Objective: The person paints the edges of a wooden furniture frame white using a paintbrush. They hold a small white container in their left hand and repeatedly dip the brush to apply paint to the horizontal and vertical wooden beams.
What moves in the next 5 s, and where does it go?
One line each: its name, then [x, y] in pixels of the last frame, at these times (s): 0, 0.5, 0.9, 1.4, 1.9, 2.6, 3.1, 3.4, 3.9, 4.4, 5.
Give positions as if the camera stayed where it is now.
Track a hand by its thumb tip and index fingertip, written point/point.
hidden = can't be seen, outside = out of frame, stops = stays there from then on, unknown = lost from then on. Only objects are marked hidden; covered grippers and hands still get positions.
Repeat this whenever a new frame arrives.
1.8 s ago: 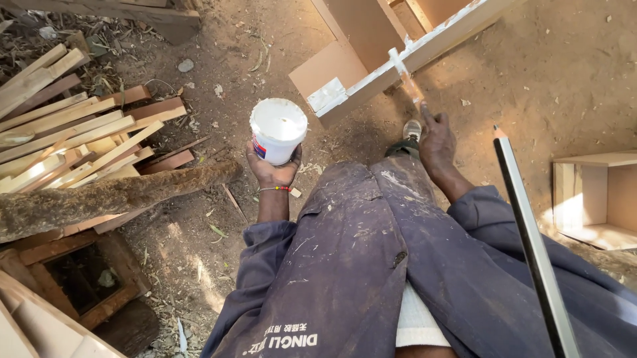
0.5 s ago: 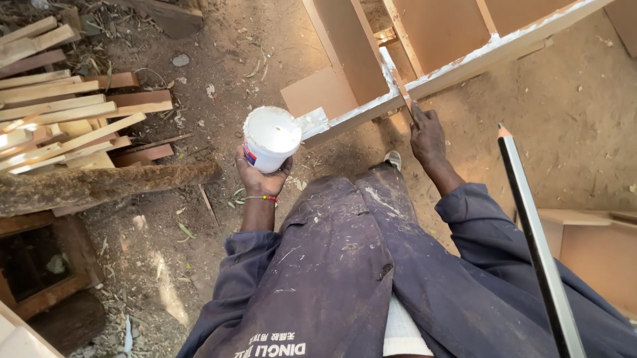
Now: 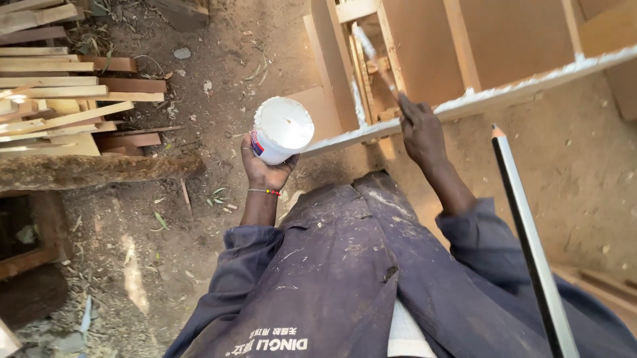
small white plastic tub: [282, 130] [334, 102] [337, 86] [323, 102] [329, 133] [333, 133] [333, 137] [329, 135] [329, 135] [325, 137] [320, 139]
wooden applicator stick with white tip: [379, 66] [404, 99] [401, 109] [407, 80] [395, 69] [396, 78] [382, 48] [374, 38] [362, 15] [355, 6] outside
left hand: [247, 129]/[271, 127] [299, 83]/[314, 91] [298, 74]/[309, 74] [293, 118]/[310, 109] [307, 157]/[321, 140] [307, 156]/[324, 139] [306, 159]/[323, 142] [308, 161]/[323, 145] [306, 159]/[321, 143] [299, 158]/[314, 141] [296, 157]/[307, 143]
right hand: [405, 117]/[401, 94] [458, 97]/[429, 100] [453, 106]/[427, 107] [443, 86]/[429, 81] [431, 74]/[417, 70] [432, 76]/[418, 72] [412, 58]/[400, 52] [407, 52]/[396, 43] [390, 38]/[381, 23] [379, 31]/[371, 15] [368, 21]/[360, 1]

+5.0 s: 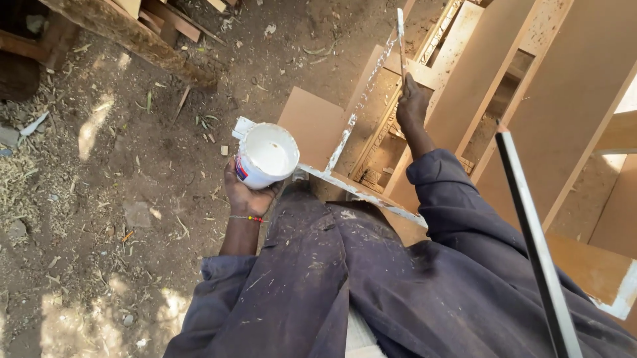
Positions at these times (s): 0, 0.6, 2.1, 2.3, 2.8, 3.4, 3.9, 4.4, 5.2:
small white plastic tub: [266, 156] [262, 158] [271, 161] [274, 158] [280, 156] [289, 160] [294, 165] [291, 167] [288, 165]
wooden applicator stick with white tip: [402, 53] [418, 36] [414, 69] [412, 74] [393, 106] [390, 123] [382, 132] [358, 162] [386, 94]
left hand: [231, 155]/[256, 150] [227, 160]/[253, 152] [235, 159]/[262, 154] [237, 159]/[263, 154] [243, 158]/[268, 155] [253, 162]/[276, 161] [257, 163]/[280, 162] [256, 167]/[279, 165] [250, 166]/[275, 163]
right hand: [401, 94]/[407, 73] [429, 65]/[430, 62] [443, 94]/[438, 78] [438, 103]/[435, 88] [422, 129]/[415, 116] [419, 149]/[409, 137] [409, 156]/[398, 146] [389, 181]/[375, 171] [407, 127]/[398, 113]

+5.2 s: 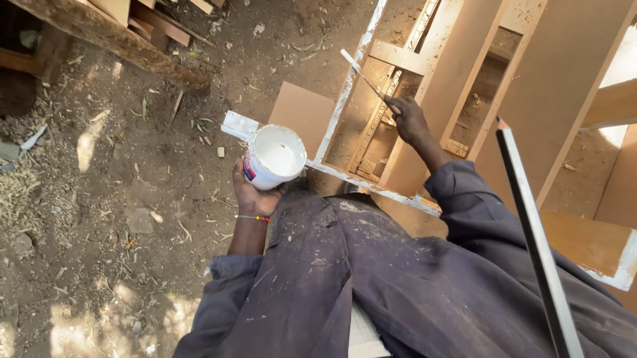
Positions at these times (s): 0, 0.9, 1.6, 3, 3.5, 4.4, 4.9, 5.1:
small white plastic tub: [275, 156] [264, 152] [259, 153] [269, 148] [279, 98] [339, 109] [385, 147] [400, 150]
wooden applicator stick with white tip: [370, 83] [401, 32] outside [396, 30] [372, 90] [390, 156] [459, 226] [454, 221]
left hand: [237, 159]/[262, 156] [228, 151]/[256, 146] [223, 155]/[243, 147] [233, 143]/[259, 141] [244, 84]/[270, 93] [312, 82]/[327, 96] [354, 131]/[371, 143] [369, 138]/[388, 148]
right hand: [393, 114]/[384, 100] [412, 55]/[422, 60] [417, 33]/[418, 11] [409, 61]/[409, 43] [381, 122]/[380, 104] [415, 197]/[405, 179] [478, 241]/[463, 229] [471, 247]/[465, 233]

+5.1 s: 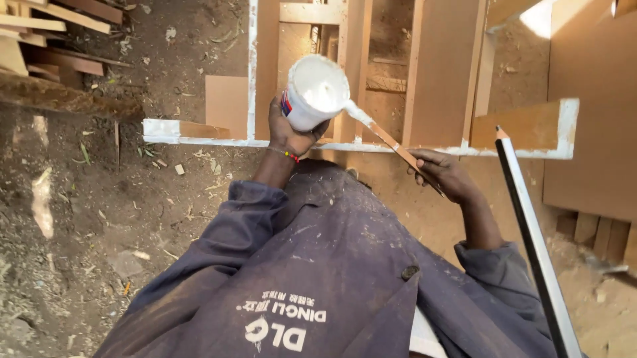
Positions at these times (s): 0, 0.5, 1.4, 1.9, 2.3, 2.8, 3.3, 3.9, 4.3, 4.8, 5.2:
small white plastic tub: [316, 92] [333, 70] [292, 90] [297, 96] [299, 94] [296, 102] [301, 108] [318, 117] [321, 124] [317, 121] [315, 123]
wooden applicator stick with white tip: [392, 143] [388, 167] [397, 152] [400, 133] [403, 117] [403, 83] [398, 61] [398, 32] [401, 13] outside outside
left hand: [279, 90]/[305, 95] [293, 61]/[321, 65] [252, 93]/[282, 93] [259, 95]/[287, 96] [262, 93]/[291, 93] [259, 103]/[286, 101] [265, 112]/[290, 108] [283, 121]/[304, 117] [288, 126]/[307, 122] [280, 126]/[302, 122] [279, 128]/[300, 124]
right hand: [414, 162]/[407, 151] [404, 189]/[401, 179] [426, 169]/[424, 159] [430, 148]/[426, 141] [438, 128]/[434, 120] [435, 98]/[432, 91] [431, 83]/[426, 72] [423, 56]/[420, 44] [423, 44]/[420, 30] [416, 26]/[418, 7] [415, 2]/outside

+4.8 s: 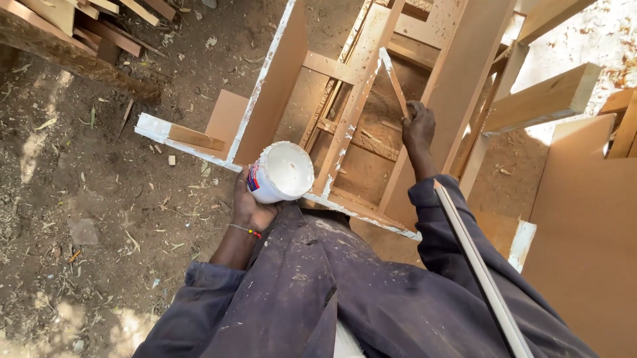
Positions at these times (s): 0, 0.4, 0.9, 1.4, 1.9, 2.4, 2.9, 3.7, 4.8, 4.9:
small white plastic tub: [281, 172] [278, 174] [288, 172] [308, 163] [296, 151] [271, 125] [262, 122] [292, 157] [306, 140] [316, 154]
wooden applicator stick with white tip: [396, 86] [405, 66] [424, 62] [302, 132] [282, 128] [259, 122] [252, 124] [287, 155] [370, 213] [371, 211]
black and silver striped pencil: [480, 270] [480, 270] [480, 270] [480, 270] [303, 308] hidden hidden hidden hidden hidden
left hand: [244, 167]/[268, 169] [243, 168]/[266, 169] [254, 157]/[278, 156] [281, 133]/[313, 133] [260, 126]/[297, 124] [230, 106]/[271, 99] [225, 100]/[258, 99] [262, 122]/[298, 127] [272, 121]/[297, 123] [287, 126]/[305, 132]
right hand: [404, 119]/[409, 104] [409, 99]/[415, 86] [415, 92]/[419, 84] [342, 177]/[342, 174] outside/[137, 352] [180, 275]/[181, 268] [227, 239]/[234, 230] [348, 159]/[342, 159] [380, 225]/[381, 219] [374, 214]/[374, 211]

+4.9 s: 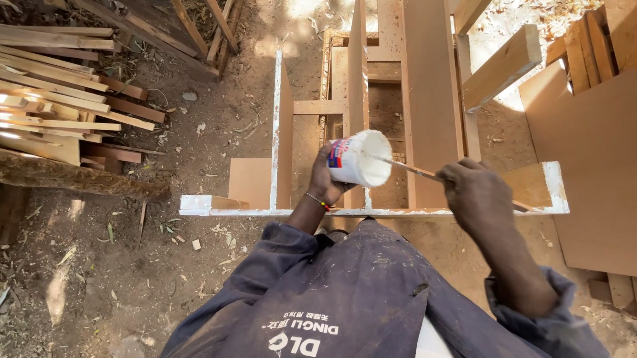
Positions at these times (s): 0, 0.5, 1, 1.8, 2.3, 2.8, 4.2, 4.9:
small white plastic tub: [359, 159] [347, 140] [341, 132] [327, 149] [322, 151] [316, 153] [312, 162] [306, 161]
wooden applicator stick with white tip: [436, 178] [422, 181] [411, 183] [403, 183] [401, 168] [396, 147] [392, 105] [389, 96]
left hand: [328, 144]/[342, 146] [314, 139]/[335, 144] [312, 135]/[335, 135] [298, 152]/[320, 153] [293, 155]/[314, 155] [288, 159]/[309, 157] [291, 169]/[302, 163] [281, 165]/[296, 162]
right hand: [441, 178]/[438, 178] [444, 194]/[438, 188] [434, 200]/[432, 196] [425, 193]/[428, 187] [424, 179]/[425, 173] [419, 158]/[420, 153] [416, 115]/[417, 113] [412, 101]/[412, 102]

